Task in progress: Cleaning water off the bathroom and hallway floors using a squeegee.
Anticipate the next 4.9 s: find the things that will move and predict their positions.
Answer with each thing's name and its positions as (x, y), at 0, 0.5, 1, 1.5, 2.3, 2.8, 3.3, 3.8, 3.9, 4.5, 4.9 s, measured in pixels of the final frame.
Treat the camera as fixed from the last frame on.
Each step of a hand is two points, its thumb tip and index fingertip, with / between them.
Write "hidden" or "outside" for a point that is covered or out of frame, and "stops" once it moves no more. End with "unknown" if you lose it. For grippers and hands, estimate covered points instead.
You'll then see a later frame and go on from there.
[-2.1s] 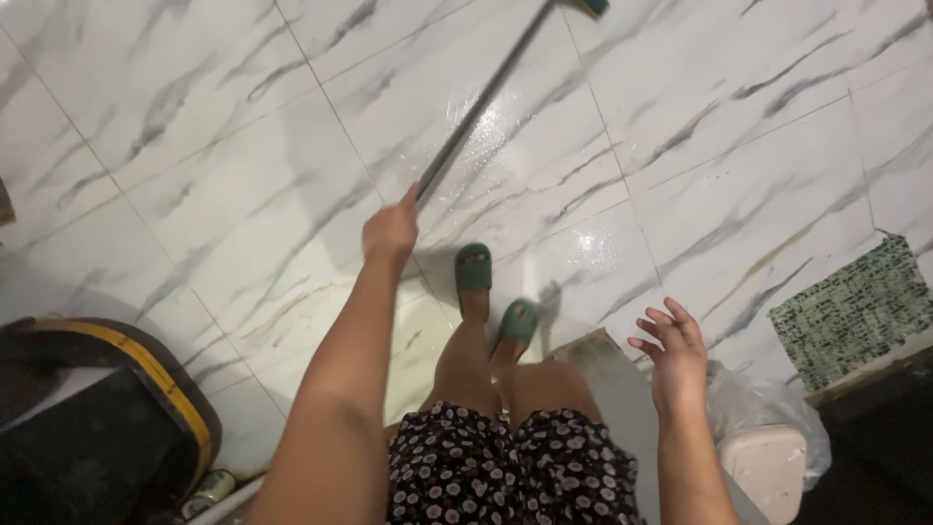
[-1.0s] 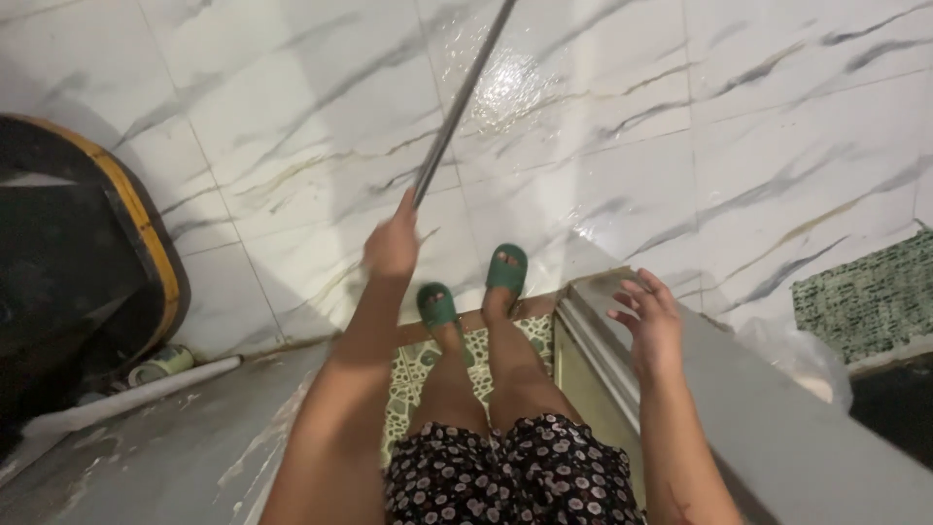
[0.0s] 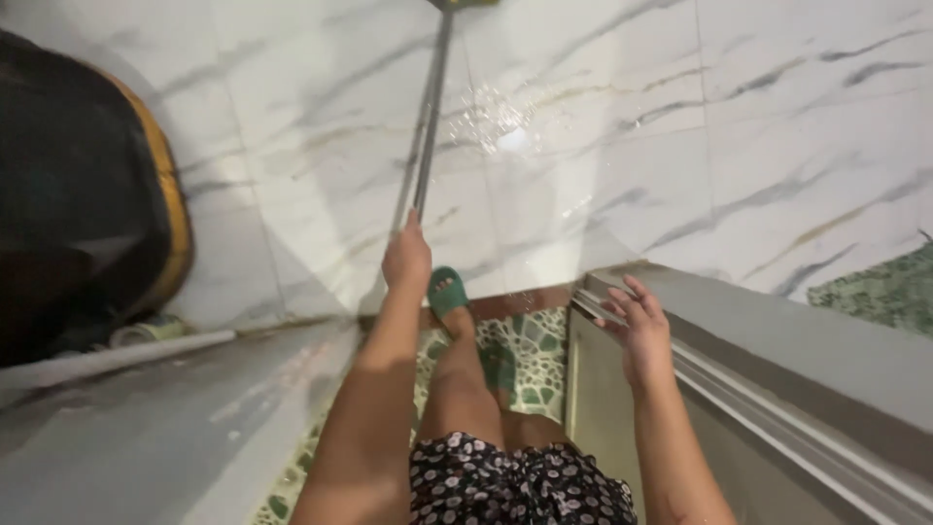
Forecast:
green squeegee with long metal handle: (430, 117) (429, 252) (412, 364) (401, 468) (517, 234) (532, 155) (517, 166) (465, 273) (456, 301) (398, 452) (394, 486)
left hand: (418, 232)/(413, 212) (419, 384)/(410, 358) (406, 500)/(396, 473) outside (478, 334)/(474, 313) (510, 232)/(505, 215) (502, 240)/(485, 217) (445, 375)/(436, 374) (434, 412)/(424, 409) outside outside
right hand: (625, 298)/(627, 280) (589, 367)/(590, 344) (562, 438)/(564, 412) (494, 500)/(491, 470) (611, 444)/(613, 420) (642, 410)/(642, 389) (637, 423)/(639, 402) (590, 465)/(591, 440) (575, 478)/(575, 452) outside/(497, 522) outside/(497, 504)

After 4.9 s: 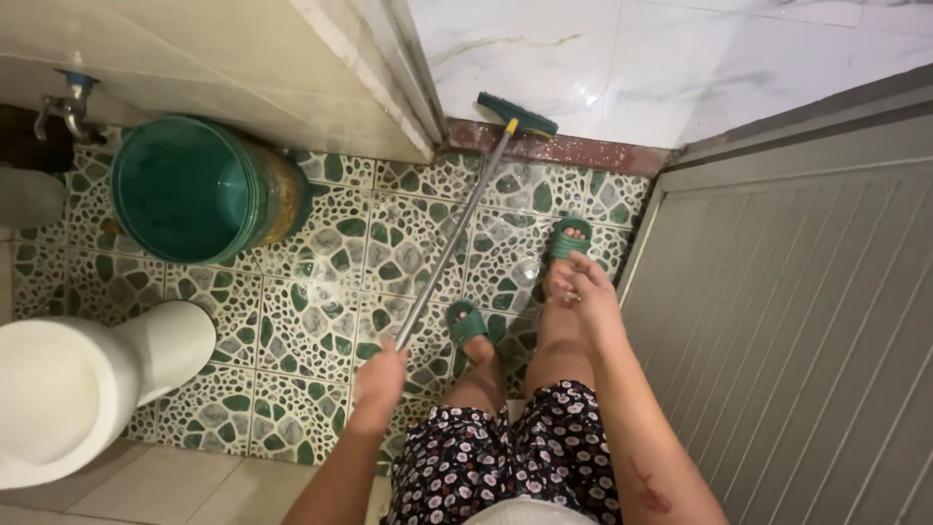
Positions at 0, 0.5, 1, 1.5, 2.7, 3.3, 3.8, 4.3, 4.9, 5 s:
green squeegee with long metal handle: (453, 241) (649, 32) outside outside (474, 235) (713, 25) (754, 28) (612, 121) (461, 217) (468, 157)
left hand: (406, 350)/(391, 352) (567, 155)/(547, 160) (701, 5)/(681, 14) (632, 70)/(636, 49) (399, 343)/(402, 315) (632, 117)/(636, 87) (659, 111)/(676, 81) (498, 206)/(520, 181) (379, 328)/(382, 303) (405, 276)/(405, 253)
right hand: (574, 272)/(571, 254) (666, 229)/(666, 220) (789, 164)/(789, 153) (789, 122)/(785, 111) (543, 262)/(547, 247) (660, 244)/(654, 233) (733, 199)/(726, 188) (663, 207)/(658, 197) (542, 248)/(539, 232) (505, 255)/(502, 242)

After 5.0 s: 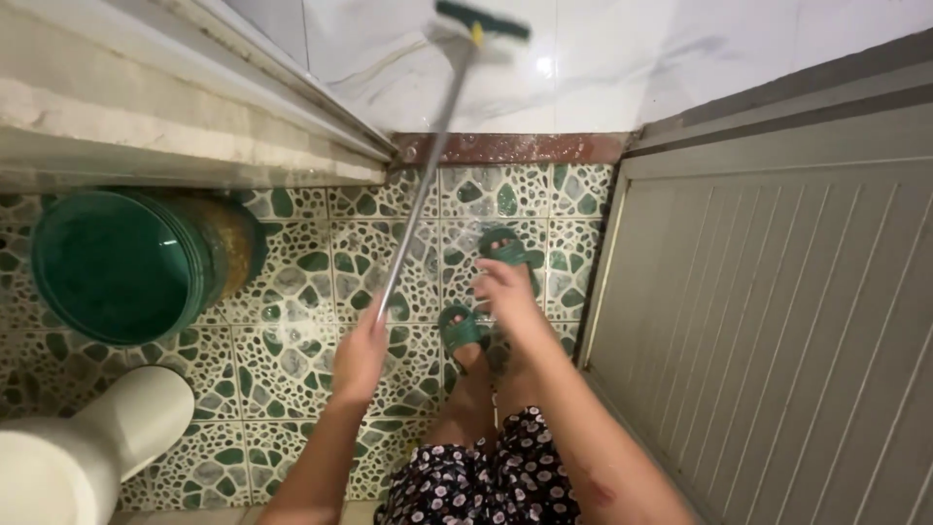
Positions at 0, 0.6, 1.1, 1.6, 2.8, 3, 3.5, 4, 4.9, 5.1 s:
green squeegee with long metal handle: (426, 182) (433, 107) (441, 193) (429, 287) (440, 239) (389, 259) (451, 169) (591, 36) outside outside
left hand: (381, 321)/(376, 295) (453, 196)/(452, 202) (444, 297)/(458, 323) (410, 381)/(416, 415) (366, 331)/(378, 341) (288, 375)/(301, 367) (393, 321)/(384, 277) (524, 148)/(522, 122) outside outside
right hand: (482, 279)/(477, 263) (439, 144)/(438, 148) (437, 230)/(442, 252) (423, 308)/(420, 327) (414, 267)/(401, 278) (340, 297)/(332, 312) (434, 202)/(417, 245) (671, 76)/(646, 94) outside outside

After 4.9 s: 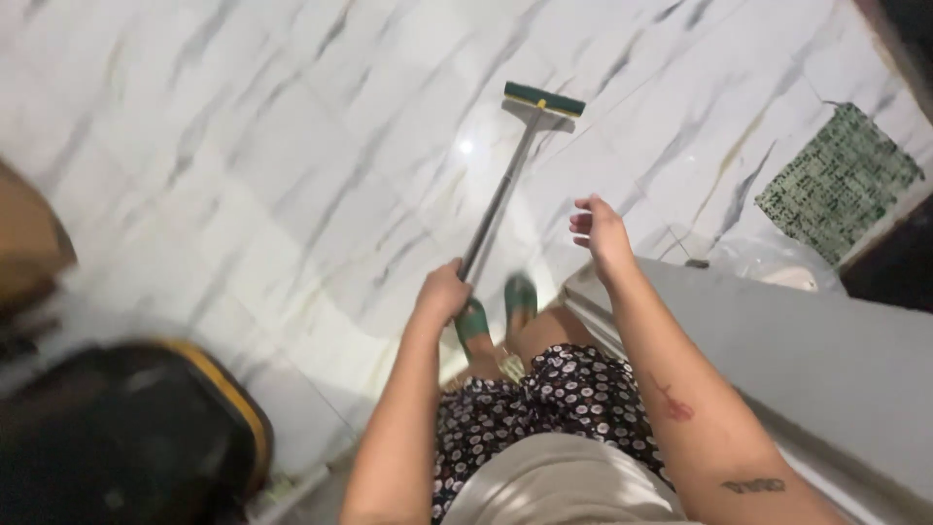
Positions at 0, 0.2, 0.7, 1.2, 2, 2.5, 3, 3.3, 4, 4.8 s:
green squeegee with long metal handle: (499, 201) (536, 134) (622, 25) outside outside outside outside outside outside outside
left hand: (467, 286)/(465, 272) (496, 224)/(491, 201) (551, 105)/(545, 88) outside outside outside outside outside outside outside
right hand: (596, 198)/(576, 205) (623, 154)/(602, 163) (708, 37)/(689, 56) outside outside outside outside outside outside outside

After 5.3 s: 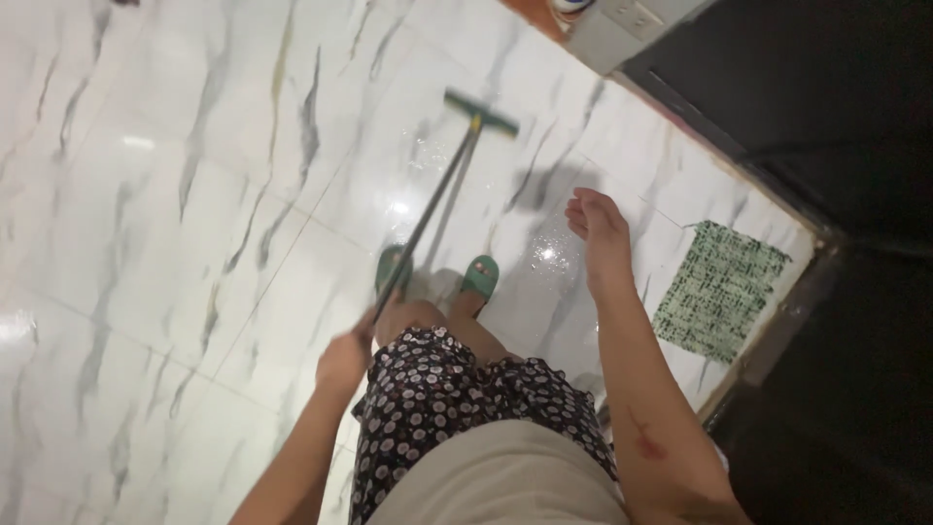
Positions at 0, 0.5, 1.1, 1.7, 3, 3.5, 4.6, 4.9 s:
green squeegee with long metal handle: (421, 226) (367, 125) (338, 345) (221, 164) (229, 56) (264, 55) (300, 345) (349, 247)
left hand: (370, 335)/(373, 306) (368, 220)/(365, 200) (311, 457)/(311, 432) (243, 236)/(239, 217) (261, 178)/(246, 162) (287, 184)/(271, 165) (300, 458)/(291, 428) (340, 326)/(338, 296)
right hand: (591, 200)/(576, 193) (605, 266)/(594, 260) (468, 316)/(461, 304) (475, 311)/(470, 301) (416, 171)/(417, 173) (450, 205)/(448, 206) (436, 400)/(434, 386) (488, 427)/(484, 413)

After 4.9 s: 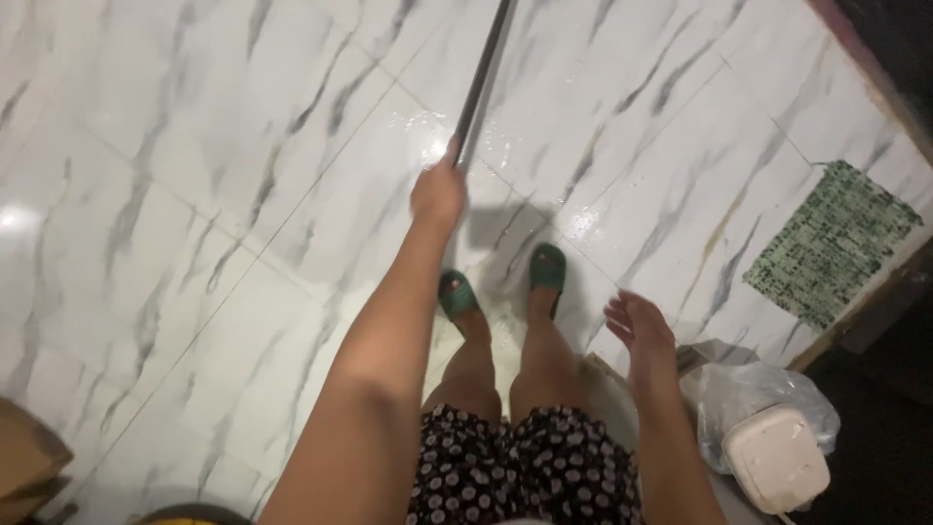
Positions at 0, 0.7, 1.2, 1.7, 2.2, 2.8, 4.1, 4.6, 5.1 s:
green squeegee with long metal handle: (485, 66) (508, 128) (570, 145) (735, 166) (611, 169) (736, 126) (722, 172) (666, 207) (608, 191)
left hand: (454, 171)/(454, 136) (437, 243)/(443, 215) (484, 266)/(488, 238) (662, 181)/(675, 164) (492, 199)/(512, 179) (635, 144)/(646, 128) (627, 163)/(644, 153) (579, 163)/(591, 167) (523, 140)/(543, 137)
right hand: (637, 305)/(622, 294) (676, 328)/(659, 316) (687, 333)/(671, 322) (708, 392)/(691, 379) (712, 391)/(696, 377) (751, 395)/(734, 380) (684, 383)/(666, 369) (672, 439)/(654, 419) (662, 436)/(644, 415)

